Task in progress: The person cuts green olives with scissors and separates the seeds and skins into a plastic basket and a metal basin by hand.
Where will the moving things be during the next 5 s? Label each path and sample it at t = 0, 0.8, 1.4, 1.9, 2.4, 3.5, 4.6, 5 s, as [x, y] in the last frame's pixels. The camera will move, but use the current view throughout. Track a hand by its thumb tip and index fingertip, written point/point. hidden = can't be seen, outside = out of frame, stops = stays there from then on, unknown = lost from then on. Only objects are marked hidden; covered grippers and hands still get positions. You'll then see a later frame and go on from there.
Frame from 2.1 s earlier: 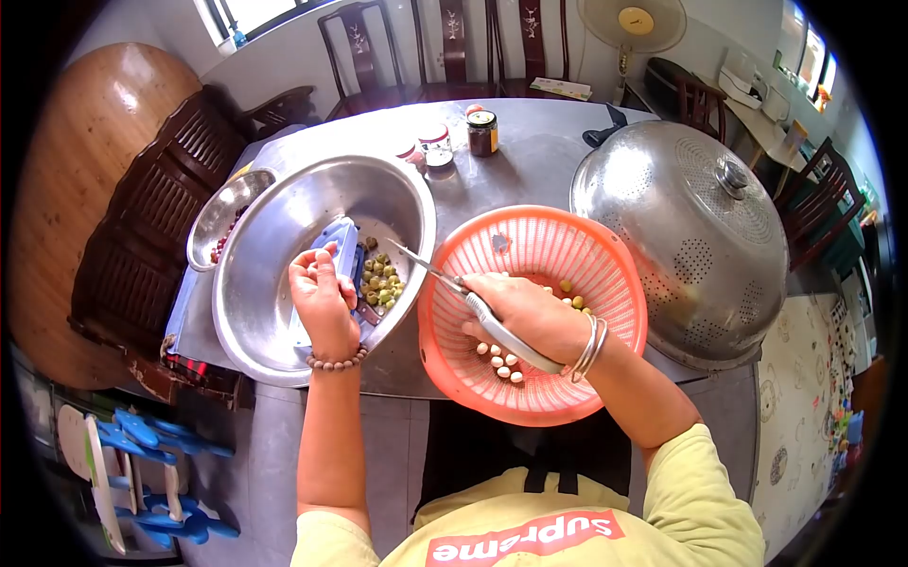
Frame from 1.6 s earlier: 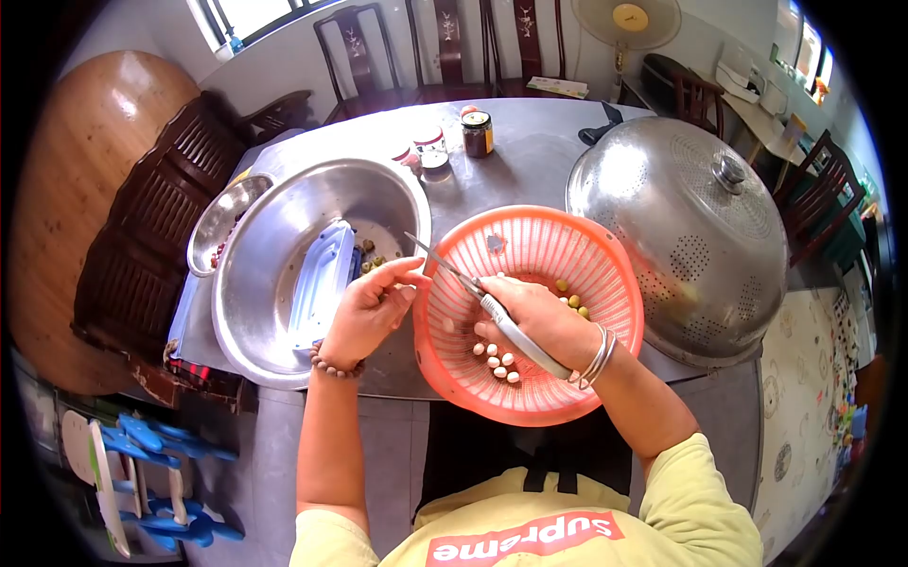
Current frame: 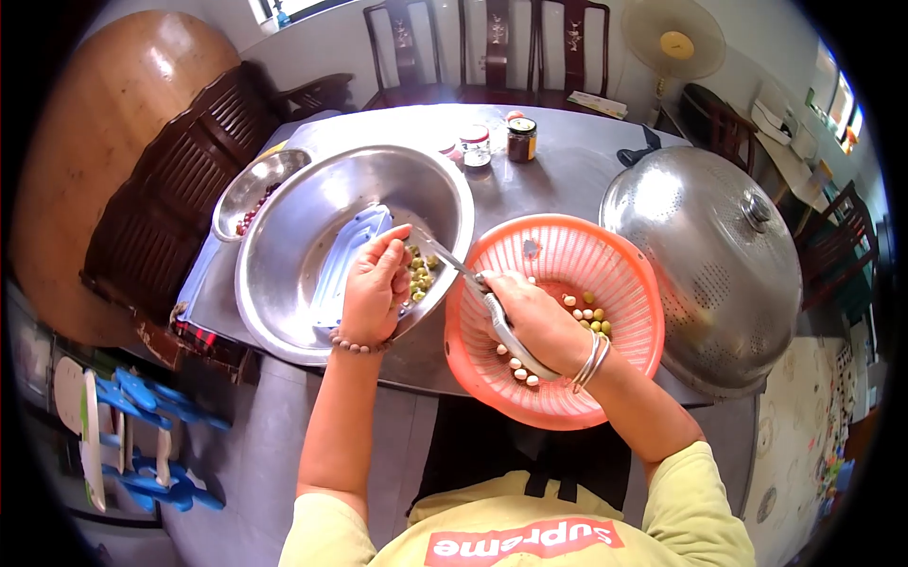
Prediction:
steel scissors with grey handles: [484, 291] hidden hidden hidden [462, 270] [464, 278] stops
left hand: [394, 242]/[406, 231] [426, 229]/[430, 233] unknown
right hand: [494, 312]/[485, 289] [471, 245]/[462, 250] unknown

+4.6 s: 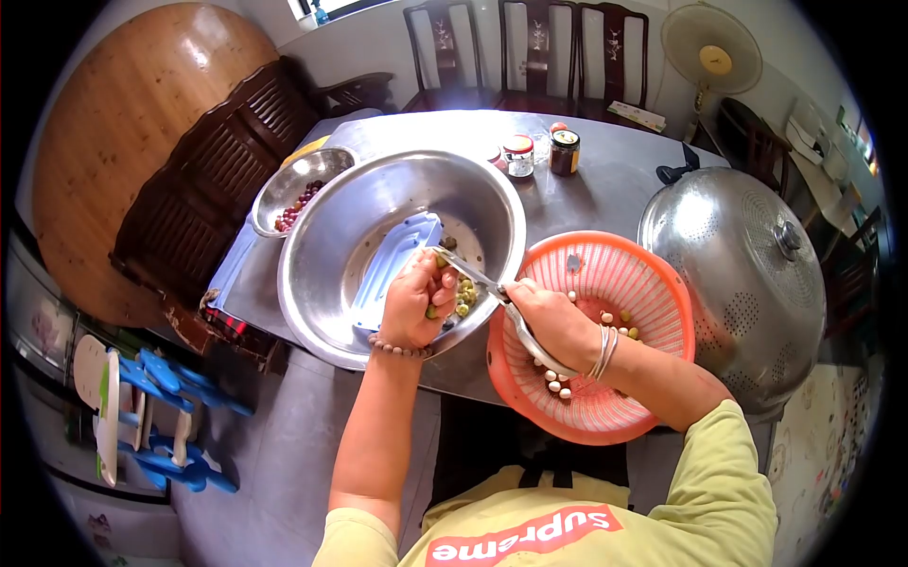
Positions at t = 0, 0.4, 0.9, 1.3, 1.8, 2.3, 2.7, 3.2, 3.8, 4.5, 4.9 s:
right hand: [517, 311]/[511, 295] [512, 307]/[512, 297] [502, 323]/[497, 311] [505, 318]/[504, 300] [511, 310]/[510, 293] [513, 311]/[514, 306] [511, 311]/[507, 296] [513, 312]/[509, 291] [506, 322]/[509, 311] [506, 322]/[507, 294] [510, 323]/[510, 306]

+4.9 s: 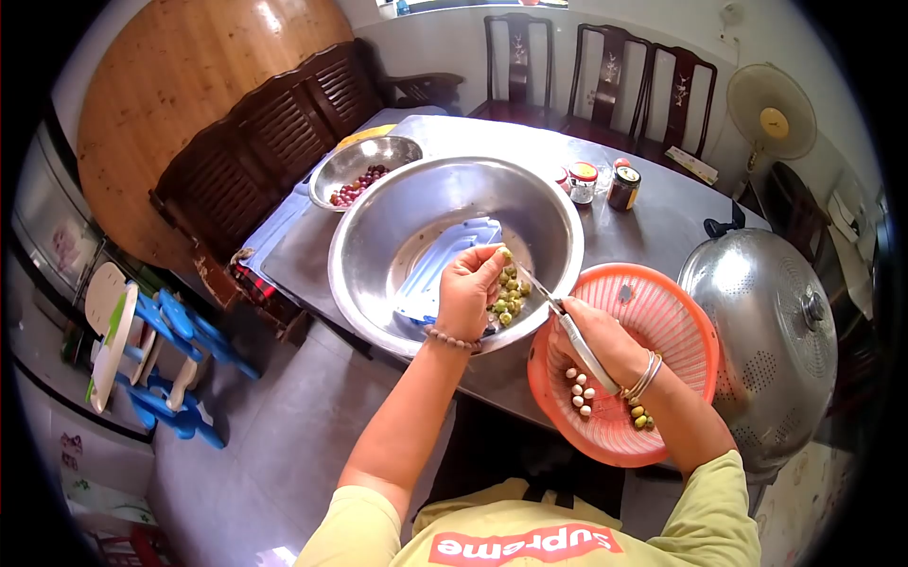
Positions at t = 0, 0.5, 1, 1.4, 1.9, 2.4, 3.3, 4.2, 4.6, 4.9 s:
right hand: [557, 337]/[560, 321] [561, 333]/[564, 322] [558, 336]/[563, 323] [561, 335]/[562, 311] [555, 342]/[559, 331] [559, 341]/[558, 342] [560, 334]/[562, 313] [562, 340]/[565, 333] [561, 348]/[558, 344] [556, 348]/[547, 336]

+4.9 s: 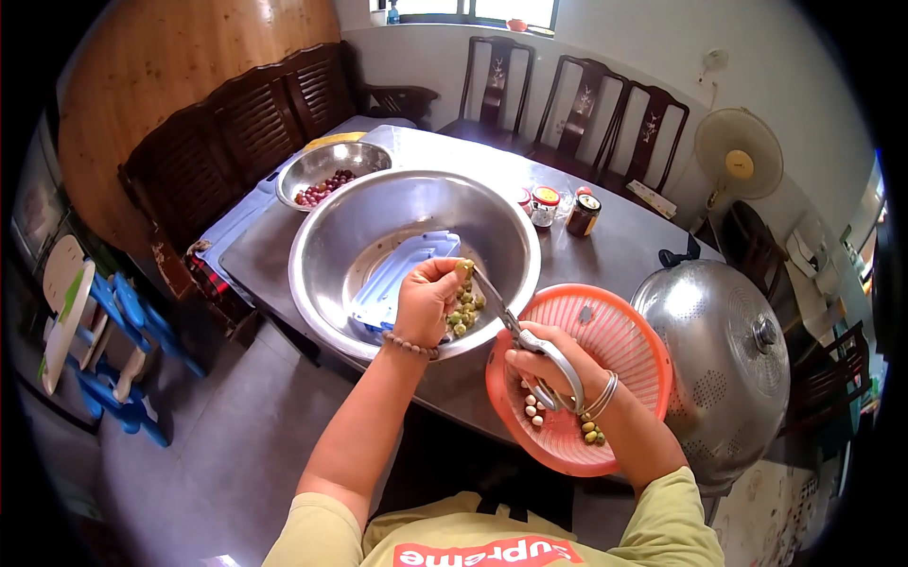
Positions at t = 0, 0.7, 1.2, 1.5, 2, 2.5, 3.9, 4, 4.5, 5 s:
steel scissors with grey handles: [518, 332] [516, 325] [518, 329] [519, 330] [513, 329] [512, 331] [515, 322] [516, 324] [519, 322] [543, 303]
right hand: [513, 358]/[505, 346] [519, 349]/[516, 325] [515, 354]/[517, 343] [514, 353]/[511, 343] [516, 350]/[515, 343] [512, 356]/[511, 334] [524, 341]/[521, 320] [522, 342]/[520, 323] [516, 350]/[517, 336] [538, 330]/[538, 310]

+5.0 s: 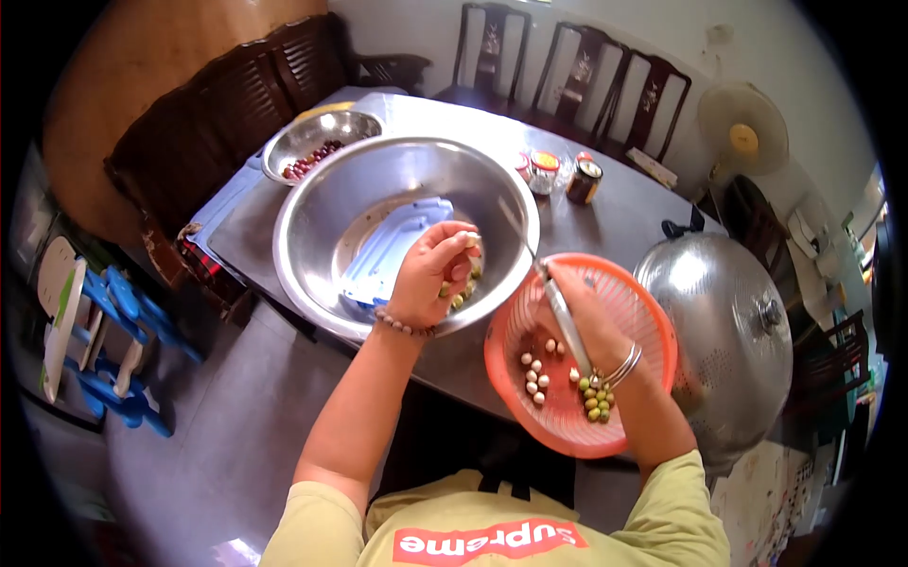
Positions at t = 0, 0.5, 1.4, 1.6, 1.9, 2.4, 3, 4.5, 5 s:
steel scissors with grey handles: [545, 275] [570, 265] [526, 296] [527, 291] [526, 291] [526, 295] stops
left hand: [465, 240]/[473, 236] [481, 248]/[486, 248] [447, 244]/[456, 229] [455, 244]/[459, 229] [459, 242]/[466, 233] [461, 243]/[468, 238] [459, 244]/[465, 241] [457, 241]/[460, 237] [456, 237]/[460, 233]
right hand: [539, 304]/[540, 282] [558, 296]/[564, 277] [525, 323]/[525, 295] [531, 314]/[531, 284] [533, 312]/[531, 279] [536, 313]/[529, 290] [533, 317]/[528, 307] [520, 329]/[523, 325] [518, 330]/[518, 319]

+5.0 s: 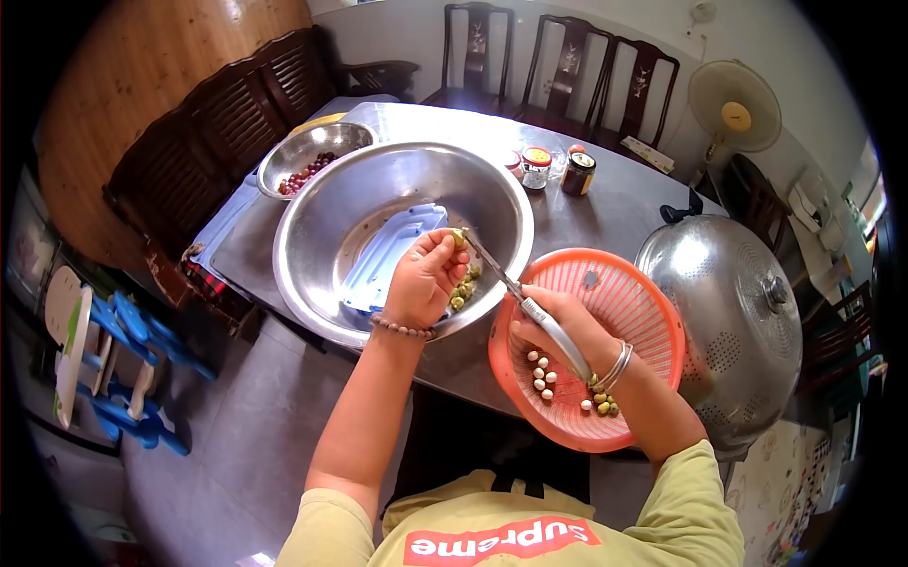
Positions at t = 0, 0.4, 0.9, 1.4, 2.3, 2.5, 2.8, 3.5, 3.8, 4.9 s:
right hand: [516, 328]/[515, 316] [522, 315]/[519, 287] [519, 320]/[516, 299] [513, 330]/[514, 318] [516, 325]/[518, 307] [513, 328]/[519, 315] [514, 329]/[515, 313] [515, 327]/[514, 290] [516, 326]/[520, 305] [518, 330]/[516, 322]

